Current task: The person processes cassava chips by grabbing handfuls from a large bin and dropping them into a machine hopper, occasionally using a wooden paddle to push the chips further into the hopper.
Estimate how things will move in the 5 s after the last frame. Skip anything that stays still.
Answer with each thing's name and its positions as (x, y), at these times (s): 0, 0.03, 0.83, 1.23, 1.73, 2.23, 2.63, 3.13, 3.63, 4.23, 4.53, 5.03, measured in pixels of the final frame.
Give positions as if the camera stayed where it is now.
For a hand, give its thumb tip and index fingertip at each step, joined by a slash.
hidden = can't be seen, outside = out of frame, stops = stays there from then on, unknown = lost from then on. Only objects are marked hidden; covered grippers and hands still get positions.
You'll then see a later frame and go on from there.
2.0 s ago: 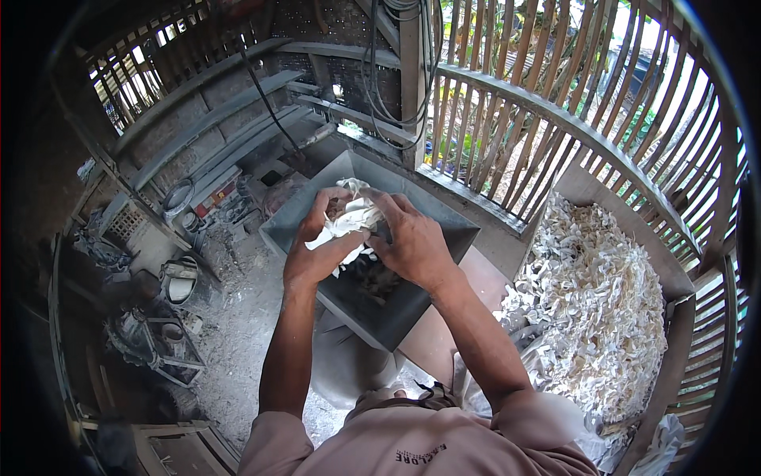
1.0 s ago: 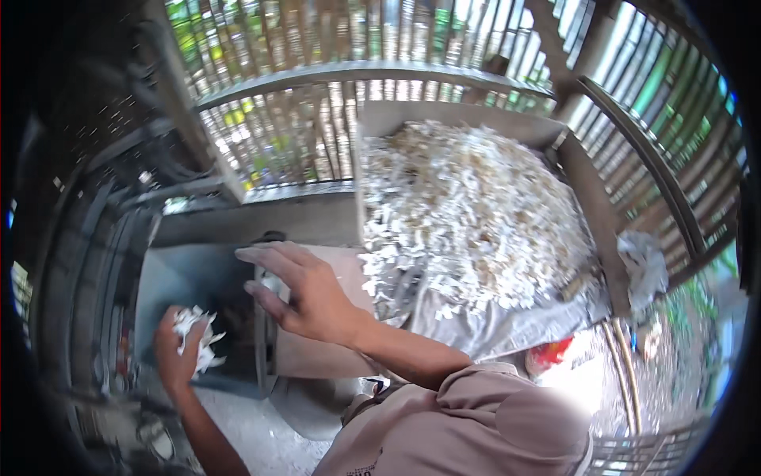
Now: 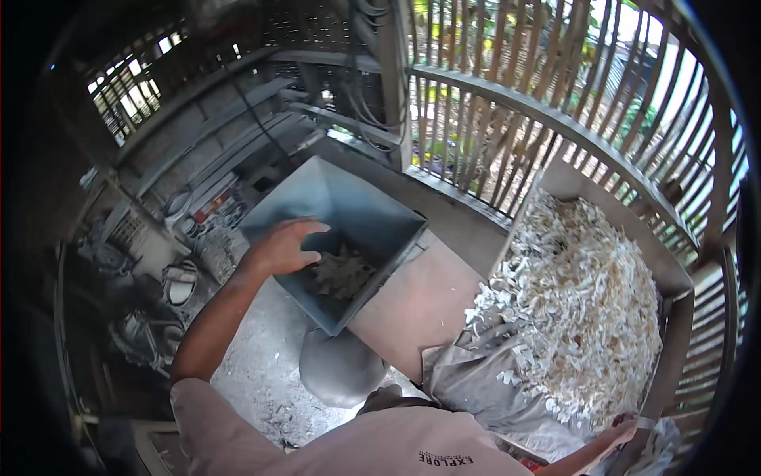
flat wooden paddle: (633, 424) (639, 414) hidden hidden hidden hidden (531, 220) (628, 423) (635, 421) (635, 421) (635, 421) hidden
handful of white cassava chips: hidden hidden hidden hidden hidden hidden hidden hidden hidden (575, 342) (586, 333) (589, 296)
left hand: (313, 255)/(323, 230) (310, 255)/(321, 231) (289, 222)/(297, 218) (287, 226)/(296, 221) (287, 221)/(297, 218) (284, 221)/(293, 218) (267, 221)/(275, 217) (531, 383)/(538, 343) (566, 384)/(564, 324) (576, 346)/(576, 324) (587, 338)/(586, 322) (591, 309)/(586, 277)
right hand: (635, 418)/(632, 414) (641, 407)/(640, 403) (365, 268)/(369, 265) (361, 254)/(370, 251) (346, 263)/(350, 259) (358, 263)/(361, 261) (582, 293)/(578, 269) (599, 430)/(609, 432) (573, 362)/(600, 366) (567, 348)/(580, 338) (581, 339)/(589, 338) (587, 308)/(597, 302)

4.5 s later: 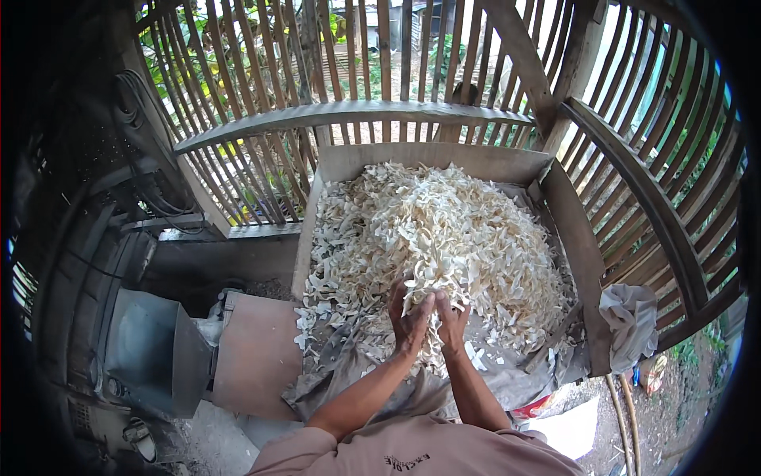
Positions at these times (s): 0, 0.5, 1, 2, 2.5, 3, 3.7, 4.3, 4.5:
handful of white cassava chips: (433, 289) (378, 268) (106, 324) (136, 344) (133, 345) (129, 346) (116, 344) stops
left hand: (429, 297)/(418, 283) (374, 285)/(348, 259) (102, 319)/(107, 312) (135, 345)/(127, 329) (133, 344)/(126, 330) stops
right hand: (433, 297)/(451, 286) (391, 277)/(414, 260) (110, 310)/(112, 293) (153, 342)/(152, 313) (152, 340)/(159, 324) (152, 347)/(150, 320) unknown

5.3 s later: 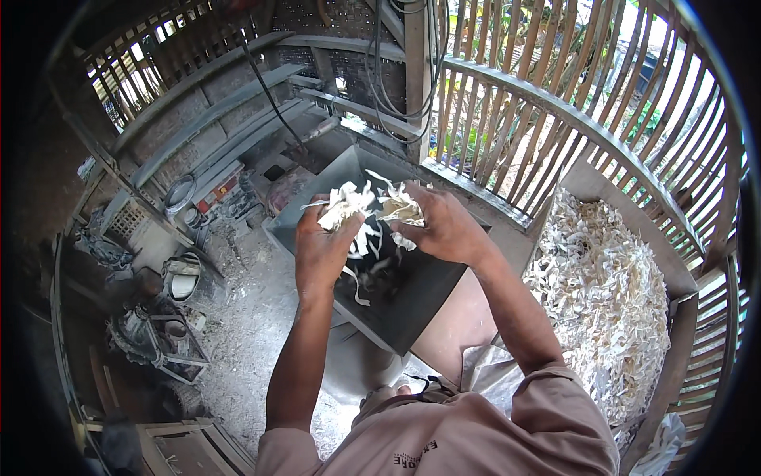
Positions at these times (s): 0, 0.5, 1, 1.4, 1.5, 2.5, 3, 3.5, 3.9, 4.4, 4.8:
flat wooden paddle: hidden hidden hidden hidden hidden hidden (629, 424) (638, 416) (643, 294) (399, 252) hidden
handful of white cassava chips: (357, 212) (373, 214) (396, 225) (397, 270) (397, 270) hidden hidden hidden hidden hidden hidden
left hand: (355, 217)/(345, 204) (364, 220)/(354, 197) (371, 227)/(358, 193) (362, 220)/(361, 203) (360, 218)/(360, 205) (342, 216)/(346, 215) (267, 201)/(260, 196) (334, 234)/(320, 219) (354, 237)/(347, 221) (341, 232)/(345, 219) (342, 239)/(347, 228)
right hand: (398, 228)/(399, 191) (396, 227)/(400, 196) (396, 235)/(395, 202) (383, 255)/(384, 215) (385, 254)/(382, 218) (481, 235)/(482, 222) (608, 422)/(616, 422) (622, 418)/(622, 416) (622, 352)/(628, 333) (434, 262)/(436, 254) (395, 276)/(390, 266)

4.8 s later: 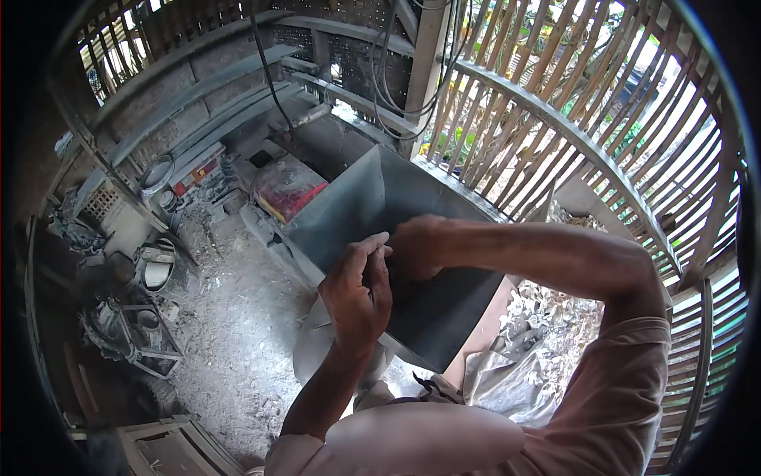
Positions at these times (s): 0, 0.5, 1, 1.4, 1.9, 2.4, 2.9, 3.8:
flat wooden paddle: hidden hidden hidden hidden (557, 250) (598, 429) (599, 422) (599, 422)
left hand: (375, 250)/(380, 239) (376, 248)/(380, 234) (379, 245)/(380, 230) (377, 245)/(378, 232) (352, 246)/(349, 233) (560, 357)/(564, 336) (581, 299)/(569, 269) (605, 325)/(602, 313)
right hand: (404, 282)/(398, 271) (399, 281)/(392, 274) (387, 281)/(383, 271) (396, 281)/(396, 273) (597, 306)/(590, 291) (583, 433)/(583, 438) (576, 353)/(593, 360) (591, 339)/(592, 337)

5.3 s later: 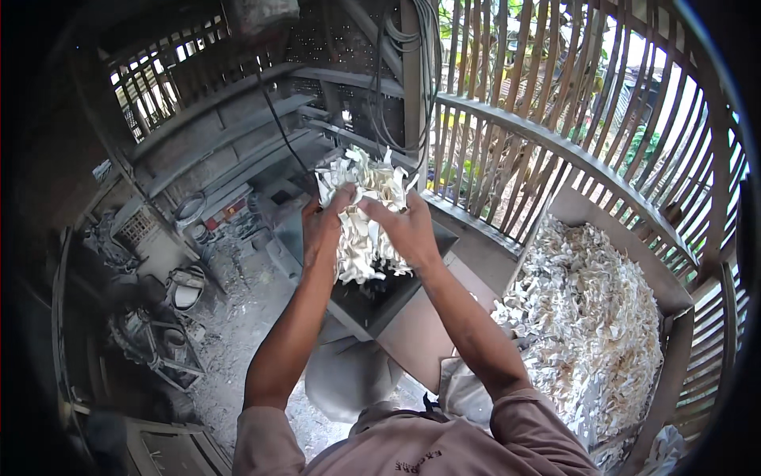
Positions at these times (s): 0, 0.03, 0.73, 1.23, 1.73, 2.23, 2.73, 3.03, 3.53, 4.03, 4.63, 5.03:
flat wooden paddle: hidden hidden hidden hidden hidden hidden hidden hidden hidden (618, 433) (662, 371) (425, 258)
handful of white cassava chips: (365, 214) (360, 216) (352, 210) (350, 211) (348, 211) (341, 214) (338, 216) (332, 217) (322, 218) (302, 220) (319, 221) (320, 219)
left hand: (346, 187)/(343, 183) (344, 191)/(343, 187) (330, 216)/(326, 198) (327, 216)/(322, 197) (326, 215)/(323, 199) (328, 217)/(323, 199) (327, 217)/(324, 200) (328, 215)/(323, 200) (325, 218)/(317, 199) (302, 213)/(293, 198) (321, 221)/(312, 206) (326, 223)/(323, 209)
right hand: (363, 202)/(373, 186) (361, 207)/(370, 191) (368, 224)/(376, 193) (372, 223)/(378, 194) (370, 225)/(378, 195) (362, 231)/(374, 198) (360, 231)/(374, 197) (361, 237)/(376, 206) (410, 249)/(421, 224) (605, 428)/(615, 428) (635, 399)/(628, 399) (473, 272)/(460, 256)

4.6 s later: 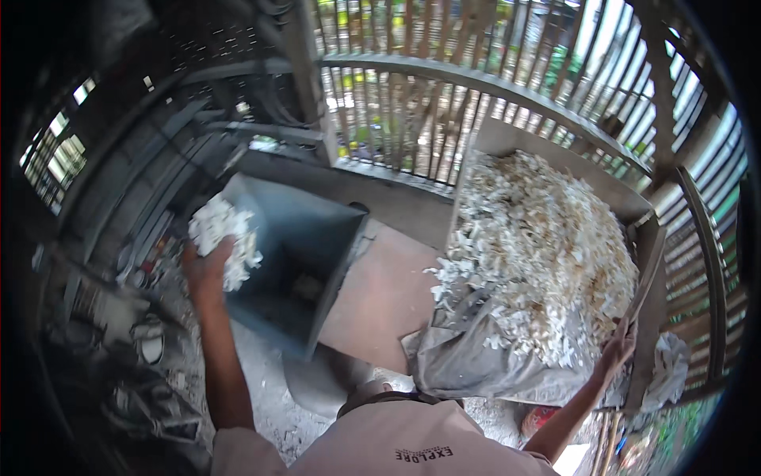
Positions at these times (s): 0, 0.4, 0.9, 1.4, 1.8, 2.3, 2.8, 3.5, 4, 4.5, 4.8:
flat wooden paddle: (643, 288) (337, 251) hidden hidden hidden hidden hidden hidden hidden hidden hidden
handful of white cassava chips: (226, 238) (224, 237) (232, 228) (229, 230) (232, 232) (230, 235) (250, 241) hidden hidden hidden hidden
left hand: (227, 238)/(215, 224) (231, 240)/(224, 225) (234, 234)/(231, 221) (234, 232)/(228, 216) (237, 230)/(231, 218) (235, 228)/(232, 222) (253, 234)/(245, 224) (238, 228)/(242, 228) stops
right hand: (623, 322)/(615, 323) (398, 256)/(379, 238) (305, 277)/(309, 265) (312, 295)/(312, 283) (305, 290)/(302, 280) (300, 280)/(301, 267) (306, 278)/(308, 268) (296, 283)/(293, 279) (295, 270)/(296, 267) (298, 286)/(297, 280) (297, 288)/(297, 283)

